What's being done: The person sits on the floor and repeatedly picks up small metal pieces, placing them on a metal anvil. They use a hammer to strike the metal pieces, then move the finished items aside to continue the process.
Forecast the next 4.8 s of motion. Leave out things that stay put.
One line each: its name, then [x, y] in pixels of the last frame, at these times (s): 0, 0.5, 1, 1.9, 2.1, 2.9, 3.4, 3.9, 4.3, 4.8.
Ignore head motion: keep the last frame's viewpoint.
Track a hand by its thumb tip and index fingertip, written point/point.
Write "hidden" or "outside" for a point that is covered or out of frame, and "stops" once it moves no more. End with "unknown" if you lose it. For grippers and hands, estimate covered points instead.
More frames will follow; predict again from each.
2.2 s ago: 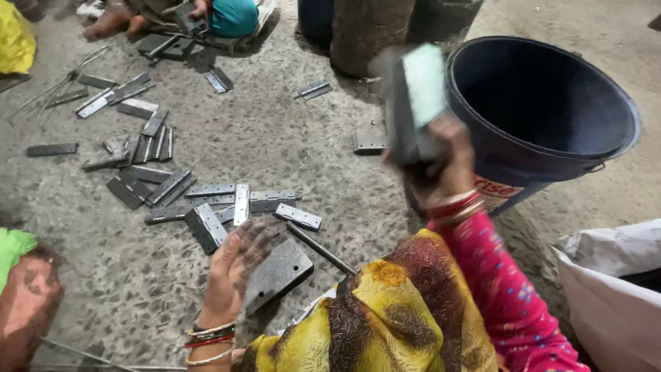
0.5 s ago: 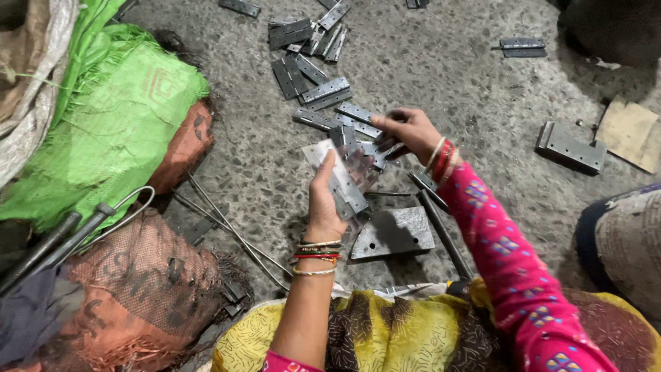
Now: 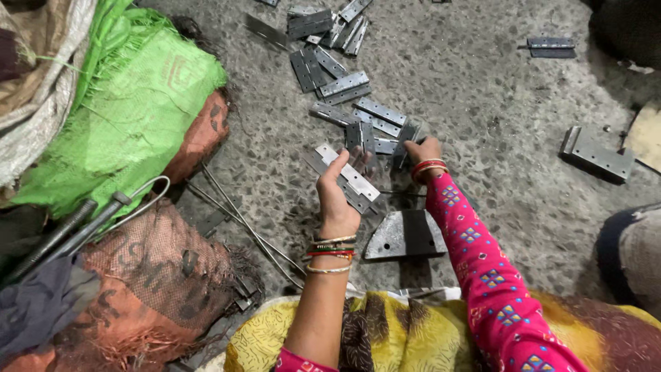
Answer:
stack of metal hinges: [346, 178] [350, 164] [325, 179] [334, 181] [329, 181] [349, 182] [363, 186] [350, 186] [338, 183] [349, 189]
steel hinge: [446, 193] [446, 193] [446, 193] [446, 193] [446, 193] [424, 170] [440, 188] [438, 183] [404, 229] [397, 242]
left hand: [343, 152]/[354, 148] [334, 153]/[347, 150] [322, 161]/[324, 156] [316, 160]/[330, 154] [323, 159]/[329, 153] [344, 157]/[351, 156] [367, 165]/[368, 160] [356, 169]/[355, 165] [342, 169]/[336, 166] [354, 172]/[352, 168]
right hand: [408, 146]/[419, 148] [391, 137]/[387, 140] [360, 151]/[373, 144] [376, 148]/[377, 142] [376, 145]/[375, 143] [426, 179]/[433, 179] [447, 185]/[455, 180] [443, 188]/[449, 179] [427, 232]/[418, 216] [413, 256]/[413, 236]

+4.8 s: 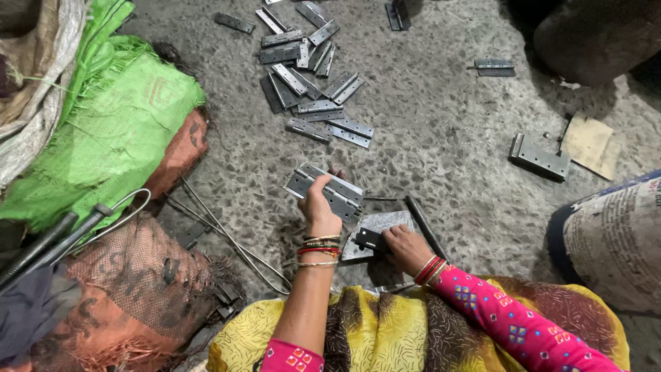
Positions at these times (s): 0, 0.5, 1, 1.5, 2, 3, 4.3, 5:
steel rod used as a hammer: [423, 225] [423, 225] [423, 225] hidden hidden [419, 224] [444, 227] [427, 200]
stack of metal hinges: [324, 192] [324, 194] [323, 194] [322, 193] [325, 191] [371, 204] [384, 228] [384, 221]
steel hinge: [350, 131] [350, 131] [350, 131] [343, 127] [357, 141] [387, 197] stops
steel hinge: [372, 241] [376, 240] [380, 217] hidden hidden hidden hidden hidden
left hand: [328, 176]/[326, 174] [327, 179]/[327, 175] [326, 176]/[326, 173] [320, 173]/[322, 169] [323, 174]/[326, 171] [390, 210]/[382, 195] [399, 234]/[387, 216] [398, 232]/[385, 214]
right hand: [388, 255]/[387, 237] [390, 253]/[388, 235] [395, 224]/[386, 214] [360, 141]/[362, 136] [365, 157]/[371, 156] [431, 253]/[436, 243] [440, 245]/[439, 227] [436, 234]/[434, 226]

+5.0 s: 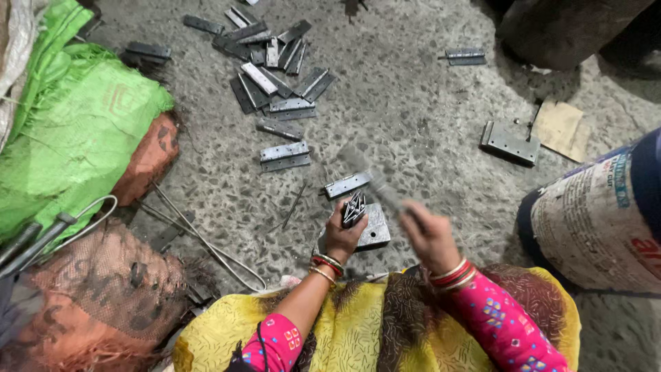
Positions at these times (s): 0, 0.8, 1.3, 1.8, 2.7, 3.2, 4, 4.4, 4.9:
steel rod used as a hammer: [377, 184] [406, 205] [402, 210] [398, 216] [398, 216] [398, 216] [393, 203] [396, 161] [404, 190]
stack of metal hinges: [353, 209] [344, 203] [380, 210] outside hidden hidden hidden hidden hidden
steel hinge: [347, 185] [347, 185] [347, 185] [347, 185] [343, 181] [366, 203] [350, 197] [362, 204] [364, 208]
left hand: [366, 219]/[354, 203] [361, 209]/[355, 206] [371, 193]/[390, 195] [340, 173]/[355, 173] [301, 161]/[306, 156] [361, 201]/[355, 203] [344, 208]/[344, 187] [351, 206]/[352, 199] [353, 207]/[354, 204]
right hand: [396, 218]/[395, 210] [414, 221]/[426, 221] [401, 220]/[389, 209] [640, 129]/[612, 123] [358, 180]/[359, 172] [369, 222]/[380, 208] [404, 232]/[412, 225] [405, 209]/[412, 200] [404, 214]/[411, 205]

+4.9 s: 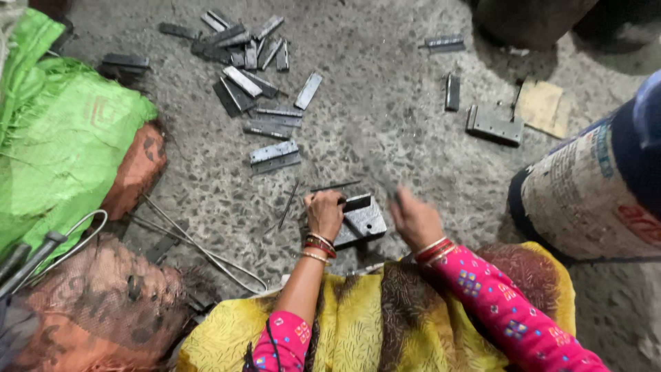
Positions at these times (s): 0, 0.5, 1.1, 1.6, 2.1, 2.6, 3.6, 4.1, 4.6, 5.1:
steel rod used as a hammer: [393, 181] [365, 214] [402, 165] [407, 157] [372, 177] [393, 179] [369, 203] stops
steel hinge: [354, 203] [353, 212] [350, 205] [347, 185] [359, 197] [359, 194] outside hidden hidden hidden
bent wire hook: [201, 248] [201, 248] [201, 248] [201, 248] [201, 248] [201, 248] [215, 266] [222, 276] [207, 239] [236, 164]
left hand: [343, 203]/[344, 199] [345, 213]/[344, 211] [342, 211]/[327, 200] [349, 194]/[336, 185] [358, 199]/[352, 189] [358, 203]/[352, 191] [341, 191]/[344, 190] [85, 225]/[100, 214] [91, 220]/[106, 208] [131, 200]/[149, 193]
right hand: [394, 205]/[400, 195] [379, 229]/[390, 227] [404, 199]/[410, 212] [409, 194]/[409, 204] [385, 209]/[397, 212] [397, 202]/[409, 209] [519, 156]/[514, 148] [246, 258]/[260, 248] [228, 247]/[235, 231] [265, 178]/[254, 159]

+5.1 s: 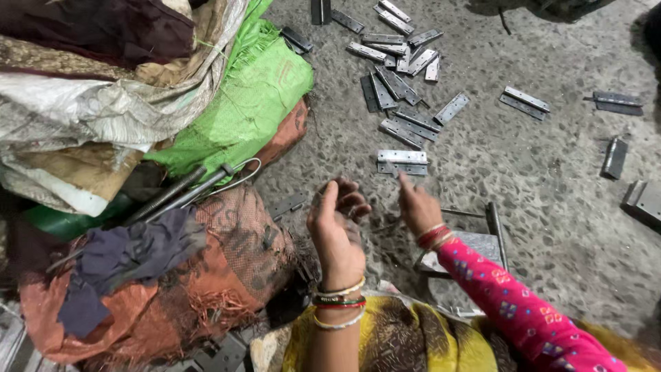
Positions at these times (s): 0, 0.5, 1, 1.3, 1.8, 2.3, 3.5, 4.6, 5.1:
bent wire hook: [398, 178] [396, 97] [489, 205] [566, 121] [549, 206] [563, 237] [547, 241] [509, 221] [599, 239]
steel hinge: [402, 162] [402, 162] [410, 226] [418, 233] [418, 233] [418, 233] [418, 233] hidden hidden
steel hinge: [525, 102] [525, 102] [525, 102] [525, 102] [531, 187] [513, 211] stops
folded steel hinge: [615, 159] [615, 159] [615, 159] [615, 159] [615, 159] [509, 183] [466, 180] stops
folded steel hinge: [451, 107] [451, 107] [468, 173] [479, 184] [479, 184] [479, 184] hidden hidden hidden
left hand: [329, 187]/[344, 185] [345, 183]/[355, 180] [358, 188]/[368, 185] [360, 191]/[370, 189] [369, 198]/[377, 197] [382, 209]/[387, 206] [402, 203]/[403, 202] [395, 196]/[397, 195] [406, 202]/[407, 201]
right hand: [400, 196]/[398, 173] [414, 135]/[406, 111] [524, 258]/[516, 224] [554, 171]/[564, 148] [562, 257]/[565, 230] [578, 286]/[588, 254] [568, 307]/[563, 262] [511, 266]/[516, 233] [591, 297]/[604, 271]

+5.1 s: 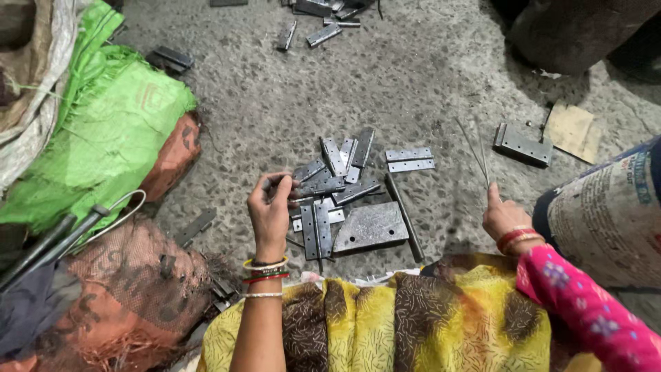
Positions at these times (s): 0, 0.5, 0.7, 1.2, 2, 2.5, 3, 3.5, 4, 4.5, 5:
stack of metal hinges: hidden hidden hidden [288, 182] [283, 191] [268, 192] [263, 193] [258, 194] [259, 197] [251, 200] [268, 196]
steel hinge: hidden hidden hidden hidden hidden hidden hidden hidden hidden [359, 161] [355, 222]
left hand: [287, 177]/[290, 176] [291, 169]/[295, 166] [294, 168]/[298, 165] [282, 170]/[291, 163] [266, 169]/[279, 165] [250, 174]/[258, 171] [251, 171]/[262, 166] [250, 174]/[255, 171] [250, 174]/[255, 171] [243, 179]/[248, 174] [263, 180]/[269, 174]
right hand: [486, 211]/[490, 186] [410, 158]/[409, 155] [403, 163]/[409, 153] [323, 210]/[313, 202] [310, 143]/[312, 135] [329, 189]/[327, 185] [301, 154]/[304, 155] [292, 183]/[269, 182] [290, 181]/[270, 181] [361, 176]/[363, 169] [374, 231]/[368, 216]

